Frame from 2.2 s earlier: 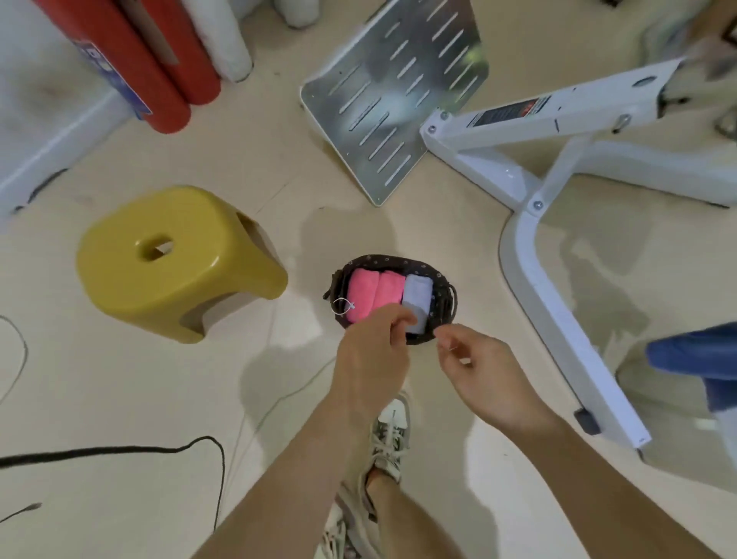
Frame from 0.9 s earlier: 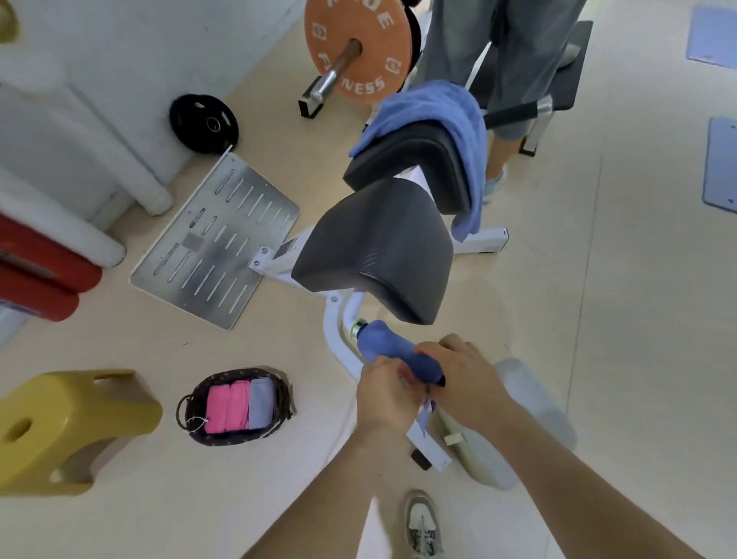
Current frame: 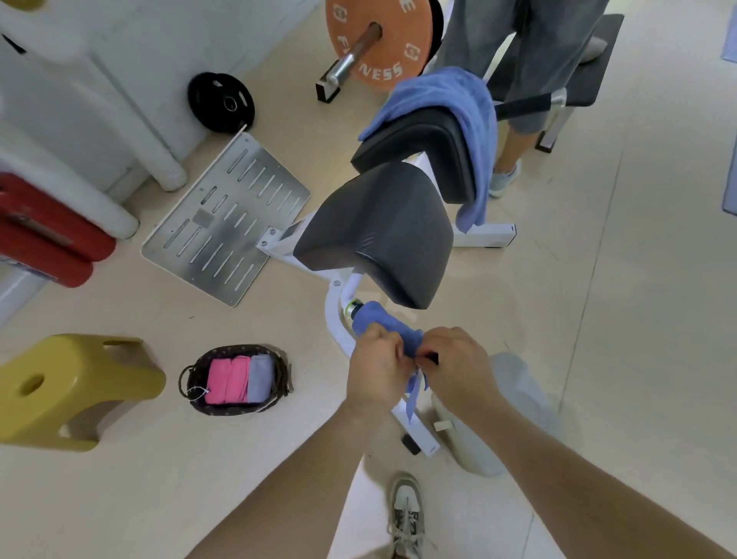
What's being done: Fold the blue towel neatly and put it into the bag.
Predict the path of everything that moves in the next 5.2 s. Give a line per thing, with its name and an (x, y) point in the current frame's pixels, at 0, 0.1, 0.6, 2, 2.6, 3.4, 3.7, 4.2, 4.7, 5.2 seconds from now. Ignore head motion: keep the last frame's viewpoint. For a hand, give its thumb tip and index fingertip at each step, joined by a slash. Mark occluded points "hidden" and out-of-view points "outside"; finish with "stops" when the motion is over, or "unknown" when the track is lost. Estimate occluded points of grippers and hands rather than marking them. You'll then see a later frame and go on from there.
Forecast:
blue towel: (398, 337) (396, 330) (402, 334) outside outside (131, 376) (124, 365) (102, 357) (71, 360) (63, 361)
left hand: (401, 353)/(401, 357) (409, 356)/(406, 348) (396, 350)/(408, 350) outside outside outside outside outside outside outside
right hand: (429, 359)/(427, 371) (429, 357)/(425, 370) (418, 350)/(408, 315) outside outside (157, 364)/(160, 356) (137, 388)/(145, 382) (107, 331)/(101, 330) outside outside

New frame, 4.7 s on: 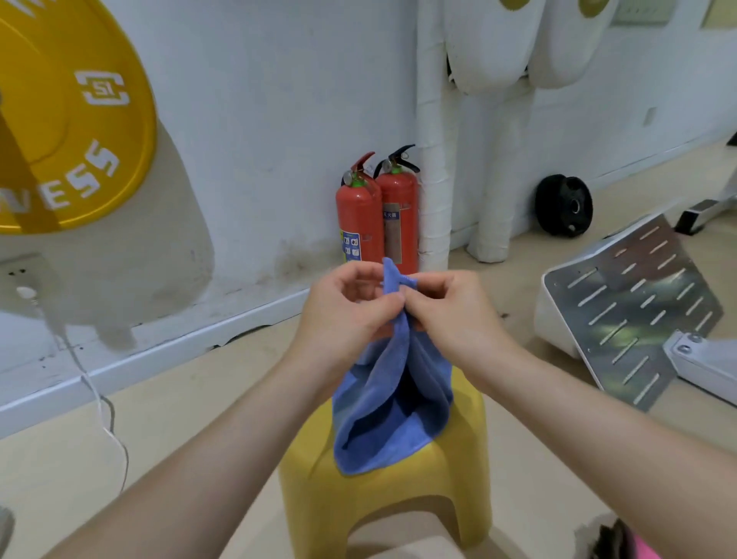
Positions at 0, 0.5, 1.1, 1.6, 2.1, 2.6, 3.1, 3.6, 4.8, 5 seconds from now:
blue towel: (391, 386) (383, 385) (378, 388) (379, 390) (366, 311) (398, 370) (392, 358) (384, 373) (383, 417) (382, 418)
left hand: (397, 300)/(402, 281) (376, 281)/(389, 278) (379, 286)/(383, 278) (379, 278)/(374, 278) (231, 184)/(225, 188) (270, 243)/(283, 242) (276, 364)/(287, 363) (292, 406)/(281, 396) (289, 364)/(294, 385) (295, 355)/(295, 359)
right hand: (391, 285)/(380, 296) (392, 285)/(379, 290) (392, 288)/(367, 289) (393, 303)/(362, 298) (530, 283)/(501, 273) (558, 270)/(548, 261) (509, 364)/(517, 354) (511, 385)/(507, 374) (457, 349)/(453, 365) (444, 348)/(444, 352)

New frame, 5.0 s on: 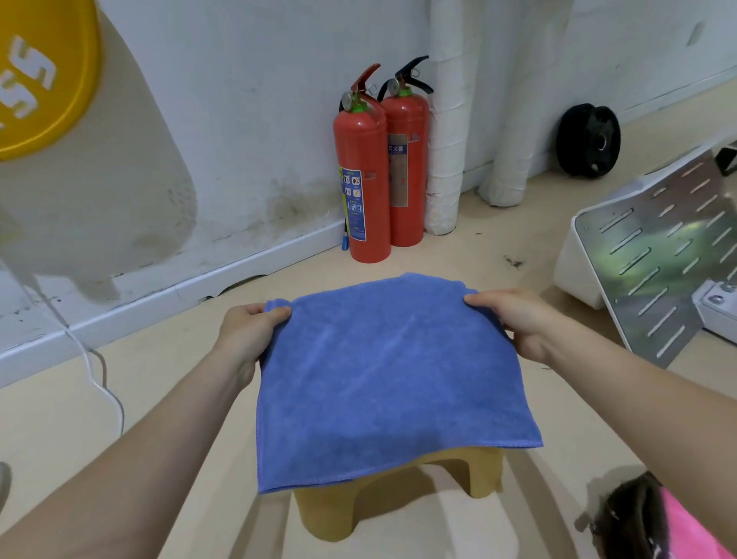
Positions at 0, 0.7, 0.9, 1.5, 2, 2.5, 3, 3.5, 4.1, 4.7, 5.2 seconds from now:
blue towel: (391, 378) (392, 371) (390, 366) (387, 370) (370, 359) (388, 296) (381, 316) (386, 361) (398, 367) (382, 319) (499, 316)
left hand: (291, 310)/(291, 314) (294, 302)/(297, 309) (276, 290)/(289, 286) (268, 272)/(291, 274) (214, 229)/(239, 241) (231, 183)/(250, 181) (266, 328)/(277, 329) (280, 367)/(280, 355) (459, 289)/(454, 251) (337, 173)/(331, 193) (444, 214)/(492, 142)
right hand: (464, 301)/(463, 306) (479, 290)/(448, 269) (478, 291)/(445, 276) (435, 271)/(450, 277) (463, 265)/(461, 257) (495, 187)/(481, 177) (510, 306)/(494, 311) (547, 351)/(524, 344) (457, 271)/(438, 264) (494, 275)/(497, 276) (459, 135)/(455, 144)

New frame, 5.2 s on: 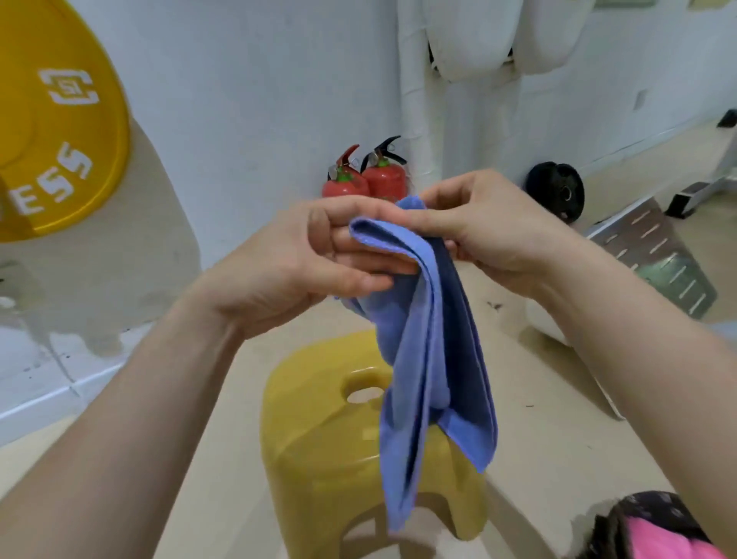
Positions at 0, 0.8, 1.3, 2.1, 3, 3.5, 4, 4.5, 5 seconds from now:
blue towel: (426, 352) (385, 363) (416, 283) (437, 363) (369, 392) (362, 390) (354, 386) (357, 387) (358, 374)
left hand: (376, 280)/(404, 233) (372, 222)/(353, 231) (348, 222)/(309, 230) (427, 251)/(408, 273) (267, 355)/(271, 362) (261, 372)/(276, 362) (257, 373)/(259, 374) (274, 381)/(272, 390) (309, 324)/(323, 305)
right hand: (392, 222)/(393, 226) (371, 251)/(348, 248) (476, 151)/(457, 155) (403, 212)/(386, 249) (468, 326)/(466, 330) (447, 334)/(446, 342) (447, 310)/(450, 327) (428, 348)/(441, 352) (368, 317)/(380, 313)

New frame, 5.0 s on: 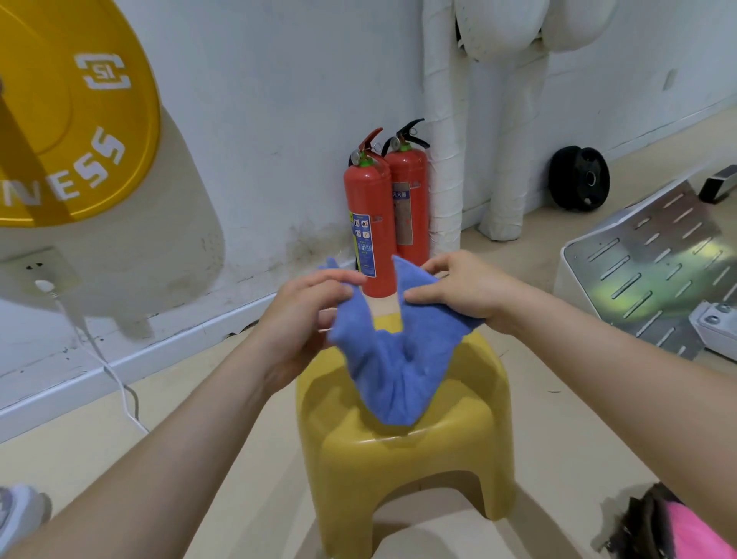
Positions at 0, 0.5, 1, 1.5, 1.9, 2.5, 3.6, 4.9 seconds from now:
blue towel: (397, 352) (410, 349) (397, 348) (380, 340) (350, 341) (351, 326) (393, 300) (398, 337)
left hand: (350, 301)/(363, 282) (399, 287)/(400, 290) (389, 285)/(362, 299) (350, 282)/(328, 307) (346, 251)/(348, 283) (299, 266)/(298, 270) (355, 313)/(368, 301) (360, 311)/(356, 322)
right hand: (405, 295)/(416, 292) (405, 302)/(390, 294) (403, 286)/(373, 290) (386, 275)/(384, 284) (359, 270)/(377, 262) (392, 299)/(385, 289) (415, 300)/(406, 293) (410, 310)/(417, 312)

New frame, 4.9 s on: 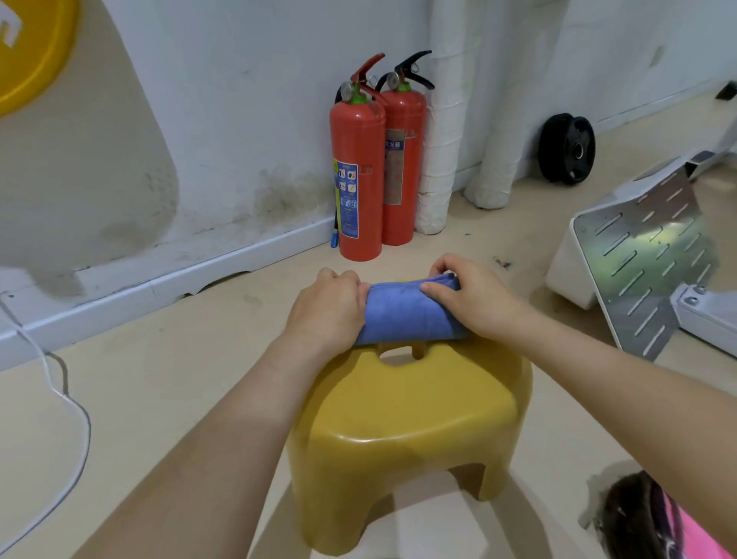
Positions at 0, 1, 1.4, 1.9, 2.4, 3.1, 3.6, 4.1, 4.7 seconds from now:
blue towel: (405, 311) (465, 387) outside outside outside outside outside outside outside
left hand: (361, 278)/(352, 290) (449, 286)/(433, 311) outside outside outside outside outside/(724, 494) outside/(723, 550) unknown
right hand: (422, 279)/(429, 282) (423, 338)/(452, 363) outside/(724, 389) outside outside outside outside/(719, 496) outside unknown

